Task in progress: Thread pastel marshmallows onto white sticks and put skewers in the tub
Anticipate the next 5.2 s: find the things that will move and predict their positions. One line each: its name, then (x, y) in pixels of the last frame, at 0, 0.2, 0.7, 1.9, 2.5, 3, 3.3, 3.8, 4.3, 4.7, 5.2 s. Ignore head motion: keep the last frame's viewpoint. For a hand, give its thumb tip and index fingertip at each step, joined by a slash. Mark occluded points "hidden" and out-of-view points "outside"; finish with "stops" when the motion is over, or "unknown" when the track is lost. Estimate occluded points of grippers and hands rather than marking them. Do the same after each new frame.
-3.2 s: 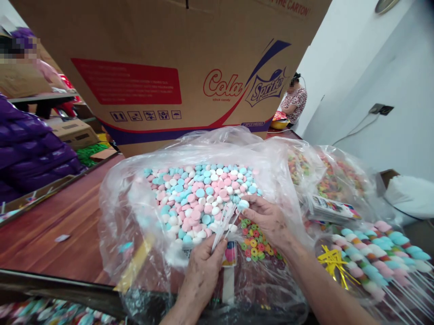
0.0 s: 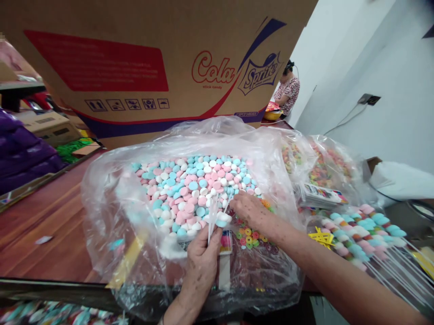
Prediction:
bunch of white sticks: (213, 217) (213, 217) (216, 221) (220, 221) (215, 223) (199, 220) (198, 218) (201, 218) (203, 218) (203, 219) (218, 222)
white stick for marshmallow skewer: (222, 219) (222, 220) (225, 221) (227, 220) (223, 222) (211, 217) (210, 217) (214, 217) (215, 216) (215, 217) (227, 216)
blue and white marshmallow: (223, 220) (223, 221) (225, 222) (227, 222) (223, 225) (210, 221) (210, 220) (213, 220) (215, 220) (215, 221) (225, 223)
orange candy ring: hidden hidden (238, 205) (235, 202) (225, 216) (213, 210) (212, 210) (215, 210) (217, 210) (217, 211) (228, 215)
blue and white marshmallow: hidden hidden hidden hidden hidden hidden hidden (230, 208) (230, 209) (234, 204) (239, 196)
left hand: (221, 230)/(221, 223) (221, 230)/(221, 222) (222, 232)/(228, 233) (222, 232)/(229, 235) (220, 234)/(223, 227) (212, 230)/(212, 230) (212, 228)/(213, 234) (213, 229)/(214, 228) (213, 230)/(213, 224) (215, 229)/(215, 226) (221, 232)/(225, 228)
right hand: (236, 212)/(231, 210) (235, 212)/(229, 210) (240, 198)/(237, 199) (240, 201)/(235, 200) (250, 183)/(243, 182) (244, 189)/(238, 187) (233, 209)/(224, 207) (235, 206)/(228, 206) (233, 208)/(226, 207) (234, 212)/(225, 208) (240, 198)/(243, 194)

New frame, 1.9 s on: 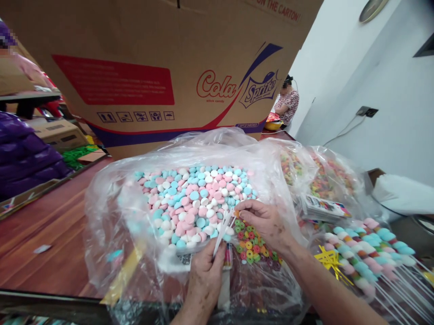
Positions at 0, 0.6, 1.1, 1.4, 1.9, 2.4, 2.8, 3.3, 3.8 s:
bunch of white sticks: (221, 233) (216, 235) (199, 231) (199, 229) (202, 230) (204, 229) (204, 230) (219, 233) (222, 232)
white stick for marshmallow skewer: (229, 232) (225, 234) (212, 229) (212, 228) (215, 228) (217, 228) (216, 228) (228, 228) (230, 228)
blue and white marshmallow: (229, 234) (224, 238) (211, 232) (211, 232) (214, 232) (216, 231) (216, 233) (226, 235) (227, 234)
orange candy ring: (237, 214) (227, 228) (214, 222) (213, 221) (216, 221) (218, 221) (218, 222) (229, 226) (231, 227)
blue and white marshmallow: hidden hidden hidden hidden (232, 219) (232, 220) (235, 215) (240, 207) (240, 206)
left hand: (223, 245)/(230, 248) (221, 246)/(224, 240) (212, 242)/(212, 242) (213, 240)/(213, 247) (214, 241)/(215, 240) (214, 242)/(214, 236) (216, 242)/(215, 238) (222, 245)/(226, 240) (222, 245)/(227, 236)
right hand: (241, 213)/(236, 212) (251, 194)/(245, 193) (246, 199)/(240, 197) (234, 220)/(226, 218) (236, 218)/(229, 217) (234, 219)/(227, 218) (235, 224)/(226, 219) (241, 210)/(244, 206) (242, 211)/(243, 207)

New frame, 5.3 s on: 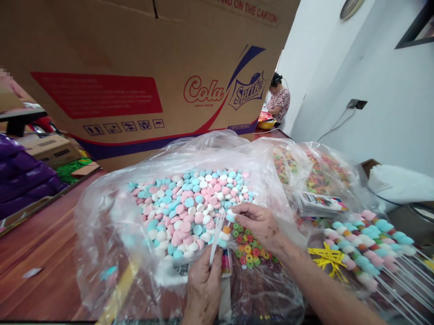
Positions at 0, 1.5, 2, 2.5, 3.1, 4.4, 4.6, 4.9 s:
bunch of white sticks: (216, 238) (207, 237) (210, 236) (208, 235) (221, 239) (204, 243) (204, 237) (204, 236)
white stick for marshmallow skewer: (225, 232) (218, 236) (219, 235) (218, 235) (229, 236) (218, 236) (215, 234) (215, 233)
blue and white marshmallow: (223, 240) (217, 242) (218, 242) (217, 242) (227, 243) (216, 244) (214, 242) (214, 240)
orange candy ring: (226, 230) (219, 234) (220, 233) (219, 234) (229, 236) (218, 236) (215, 234) (216, 233)
blue and white marshmallow: (231, 216) (220, 226) (221, 225) (221, 225) (233, 229) (219, 228) (217, 226) (216, 224)
green candy ring: hidden hidden hidden hidden (237, 210) (220, 219) (218, 218) (217, 216)
left hand: (220, 251)/(225, 242) (216, 250)/(219, 247) (216, 251)/(218, 239) (216, 250)/(216, 240) (221, 253)/(229, 257) (216, 249)/(219, 267) (214, 249)/(216, 266) (213, 247)/(215, 268)
right hand: (235, 218)/(231, 213) (241, 227)/(233, 229) (244, 226)/(237, 230) unknown

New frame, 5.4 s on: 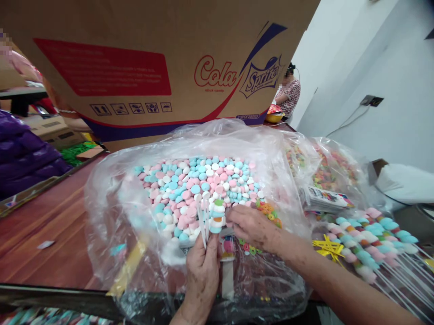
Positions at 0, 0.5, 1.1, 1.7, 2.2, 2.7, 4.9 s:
bunch of white sticks: (203, 222) (204, 223) (204, 219) (214, 222) (222, 223) (223, 223) hidden
white stick for marshmallow skewer: (217, 218) (217, 219) (217, 216) (225, 219) (232, 221) (232, 217) (392, 205)
blue and white marshmallow: (216, 227) (216, 226) (216, 224) (223, 227) (229, 229) (229, 229) hidden
orange candy ring: (217, 219) (218, 219) (218, 217) (225, 220) (232, 222) (232, 222) hidden
blue and white marshmallow: (218, 210) (218, 210) (219, 209) (227, 212) (234, 214) (234, 215) hidden
green candy ring: (219, 202) (219, 202) (219, 200) (229, 204) (236, 206) (236, 208) hidden
white marshmallow: hidden (233, 216) (230, 216) (237, 207) (242, 197) (238, 199) (384, 192)
left hand: (216, 233)/(216, 249) (216, 233)/(219, 243) (216, 233)/(220, 244) (222, 233)/(225, 242) (224, 236)/(232, 239) (224, 237)/(231, 238) unknown
right hand: (236, 221)/(228, 225) (237, 215)/(232, 217) (235, 222)/(228, 220) (237, 208)/(236, 208) (245, 197)/(244, 192) (242, 202)/(235, 197) (390, 204)/(377, 191)

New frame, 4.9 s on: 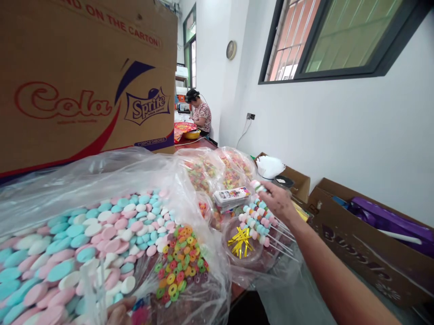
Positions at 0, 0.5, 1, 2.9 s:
bunch of white sticks: hidden (95, 300) outside outside
right hand: (259, 192)/(253, 186) (249, 204)/(247, 190) outside (156, 269)/(155, 273)

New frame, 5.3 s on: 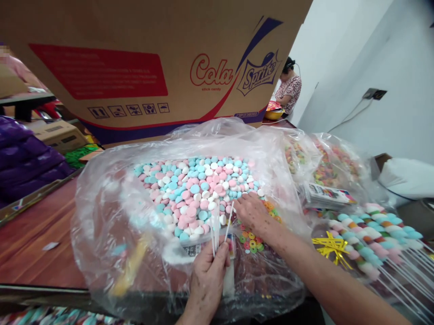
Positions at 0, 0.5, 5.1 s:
bunch of white sticks: (215, 233) (225, 231) hidden
right hand: (240, 210)/(234, 209) (243, 199)/(246, 195) (245, 213)/(243, 215)

